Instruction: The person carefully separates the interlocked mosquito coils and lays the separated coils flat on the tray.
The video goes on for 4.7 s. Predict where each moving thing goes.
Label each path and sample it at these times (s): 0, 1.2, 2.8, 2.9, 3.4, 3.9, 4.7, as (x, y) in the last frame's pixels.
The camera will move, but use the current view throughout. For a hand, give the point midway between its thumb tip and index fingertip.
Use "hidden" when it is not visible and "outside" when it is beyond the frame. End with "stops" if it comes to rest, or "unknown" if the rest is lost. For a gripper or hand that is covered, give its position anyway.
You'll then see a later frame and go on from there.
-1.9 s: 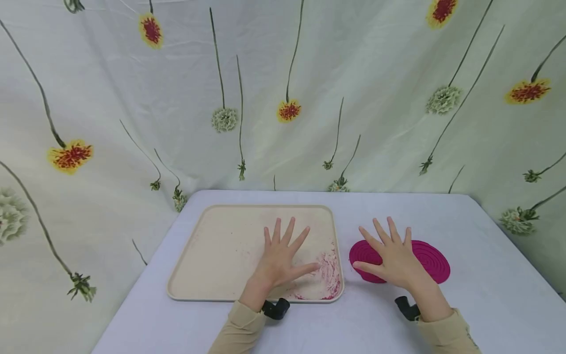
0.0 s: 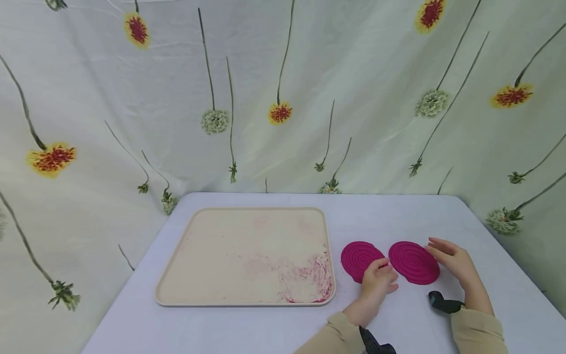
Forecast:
pink interlocked mosquito coil pair: (414, 263) (413, 264) (411, 257) (408, 255) (371, 242) (329, 227) (319, 227)
left hand: (382, 265) (387, 267) (381, 263) (375, 261) (337, 240) (297, 224) (286, 219)

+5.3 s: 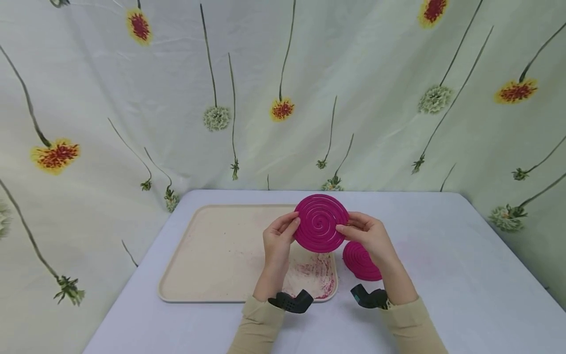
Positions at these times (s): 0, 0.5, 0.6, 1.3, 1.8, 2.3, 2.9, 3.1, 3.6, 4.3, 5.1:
left hand: (287, 215) (304, 221) (307, 222) (305, 217) (308, 218) (309, 219) (310, 219) (311, 221) stops
right hand: (326, 221) (318, 228) (318, 228) (313, 219) (313, 219) (314, 218) stops

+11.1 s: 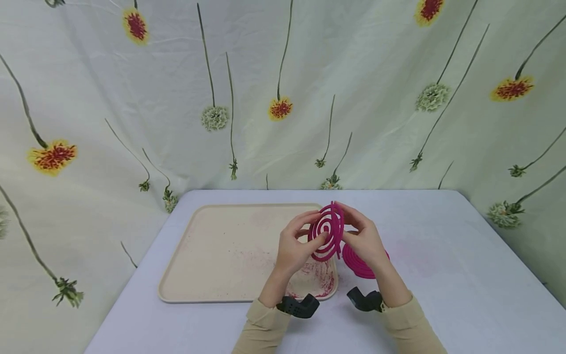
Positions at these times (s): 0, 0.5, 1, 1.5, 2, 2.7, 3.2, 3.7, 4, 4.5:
left hand: (311, 224) (313, 224) (318, 225) (318, 225) (321, 226) (318, 227) (316, 226) (314, 228) (311, 228) (290, 216)

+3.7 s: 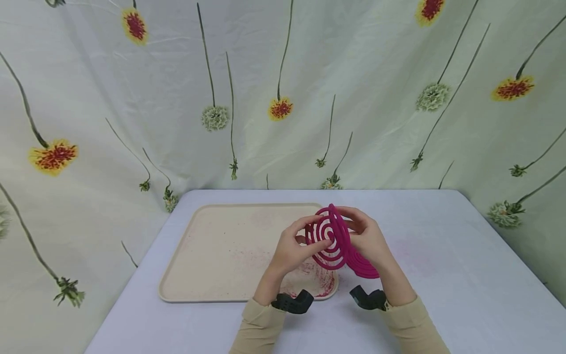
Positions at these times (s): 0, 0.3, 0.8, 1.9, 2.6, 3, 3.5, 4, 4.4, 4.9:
pink interlocked mosquito coil pair: (331, 237) (332, 236) (324, 233) (327, 236) (323, 215) (330, 228) (329, 231) (326, 227) (327, 209) (325, 197)
left hand: (314, 228) (311, 228) (290, 216) (295, 226) (284, 208) (293, 224) (293, 225) (292, 222) (291, 210) (292, 206)
right hand: (323, 219) (327, 216) (332, 216) (333, 232) (334, 214) (339, 218) (339, 223) (336, 219) (338, 207) (336, 205)

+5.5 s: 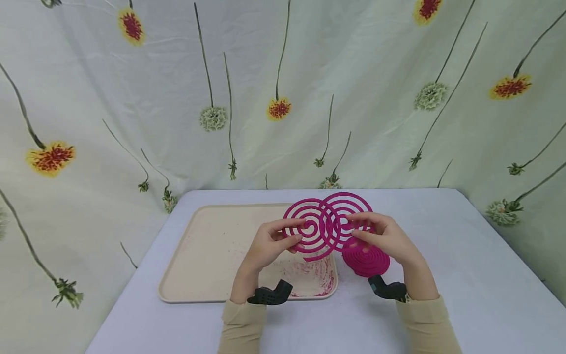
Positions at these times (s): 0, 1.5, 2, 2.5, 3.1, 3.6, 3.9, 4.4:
pink interlocked mosquito coil pair: (328, 225) (328, 216) (325, 224) (324, 218) (320, 214) (328, 216) (325, 236) (321, 210)
left hand: (292, 228) (292, 217) (289, 215) (288, 211) (288, 208) (297, 220) (291, 229) (288, 211)
right hand: (339, 225) (339, 211) (338, 214) (340, 209) (335, 206) (340, 207) (336, 231) (335, 210)

